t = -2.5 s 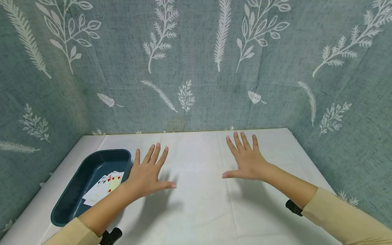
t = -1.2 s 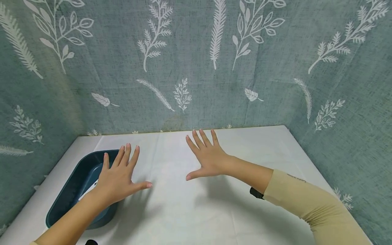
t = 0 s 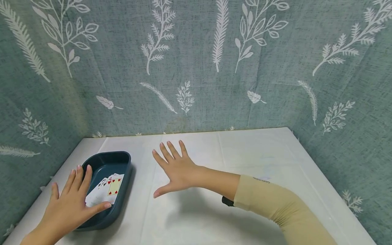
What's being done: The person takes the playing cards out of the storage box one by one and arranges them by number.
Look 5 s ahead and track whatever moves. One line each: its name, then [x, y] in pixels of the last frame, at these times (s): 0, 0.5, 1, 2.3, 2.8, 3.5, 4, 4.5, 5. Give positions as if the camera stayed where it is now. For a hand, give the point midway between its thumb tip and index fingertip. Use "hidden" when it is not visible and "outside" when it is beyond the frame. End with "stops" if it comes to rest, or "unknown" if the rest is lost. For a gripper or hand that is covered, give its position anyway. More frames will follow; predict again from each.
dark teal storage box: [98, 189] [98, 189] [98, 189] [96, 192] [96, 192] [100, 192] [106, 190] [115, 187] [123, 187]
four of hearts playing card: [114, 187] [114, 187] [114, 187] [115, 188] [115, 188] [120, 187] [125, 186] [133, 184] [141, 182]
left hand: [96, 184] [82, 193] [74, 197] [65, 201] [66, 201] [71, 201] [77, 200] [87, 198] [96, 197]
right hand: [149, 171] [134, 174] [120, 179] [112, 190] [112, 190] [118, 188] [124, 187] [134, 185] [142, 183]

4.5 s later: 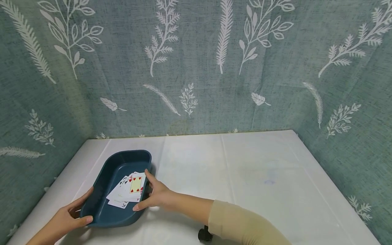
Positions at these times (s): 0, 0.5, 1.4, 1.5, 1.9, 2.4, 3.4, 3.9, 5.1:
dark teal storage box: [118, 189] [126, 188] [140, 187] [141, 187] [146, 187] [156, 186] [174, 183] [184, 182] [205, 180]
four of hearts playing card: [136, 185] [144, 184] [154, 184] [155, 183] [160, 184] [168, 183] [185, 180] [192, 179] [212, 178]
left hand: [90, 199] [100, 198] [115, 199] [117, 199] [124, 198] [133, 198] [152, 194] [162, 191] [183, 189]
right hand: [136, 186] [145, 184] [158, 185] [160, 185] [165, 185] [174, 186] [192, 182] [201, 181] [222, 180]

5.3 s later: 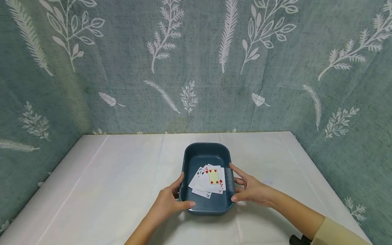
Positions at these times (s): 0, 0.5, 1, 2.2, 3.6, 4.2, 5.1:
four of hearts playing card: [214, 177] [214, 176] [214, 177] [214, 177] [215, 178] [213, 178] [202, 171]
right hand: [224, 179] [225, 177] [227, 168] [213, 155] [205, 171] [206, 173] [200, 162]

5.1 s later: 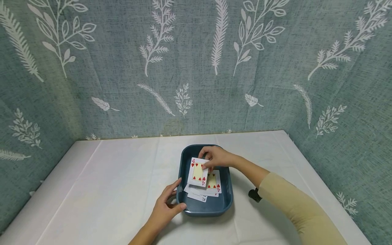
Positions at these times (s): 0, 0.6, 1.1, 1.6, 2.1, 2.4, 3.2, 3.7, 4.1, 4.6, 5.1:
four of hearts playing card: [198, 172] [205, 164] [214, 157] [223, 150] [232, 146] [233, 146] [233, 152] [232, 156] stops
right hand: [196, 163] [201, 154] [210, 147] [219, 141] [228, 137] [230, 136] [228, 143] [228, 148] [228, 149] [227, 148] [223, 145]

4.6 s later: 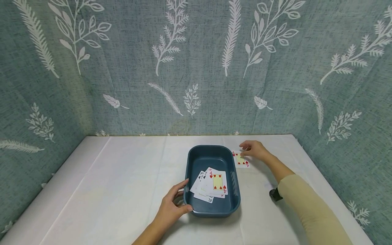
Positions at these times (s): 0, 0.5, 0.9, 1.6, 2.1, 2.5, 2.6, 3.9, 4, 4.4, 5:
four of hearts playing card: [217, 182] [217, 182] [217, 182] [217, 182] [217, 182] [217, 182] [217, 182] [214, 181] [212, 179] [207, 170] [210, 156]
right hand: [235, 150] [231, 147] [229, 146] [219, 153] [212, 161] [210, 168] [210, 169] [210, 173] [208, 170] [205, 158] [211, 144]

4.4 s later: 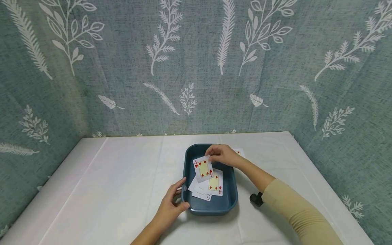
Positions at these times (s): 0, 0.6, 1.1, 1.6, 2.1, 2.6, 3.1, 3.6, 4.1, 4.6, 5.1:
four of hearts playing card: [203, 169] [207, 154] [211, 152] [225, 147] [238, 140] [250, 141] [256, 147] [255, 151] [255, 154] stops
right hand: [201, 157] [207, 143] [212, 140] [224, 136] [238, 130] [250, 131] [253, 137] [253, 141] [252, 144] [251, 147] [250, 148]

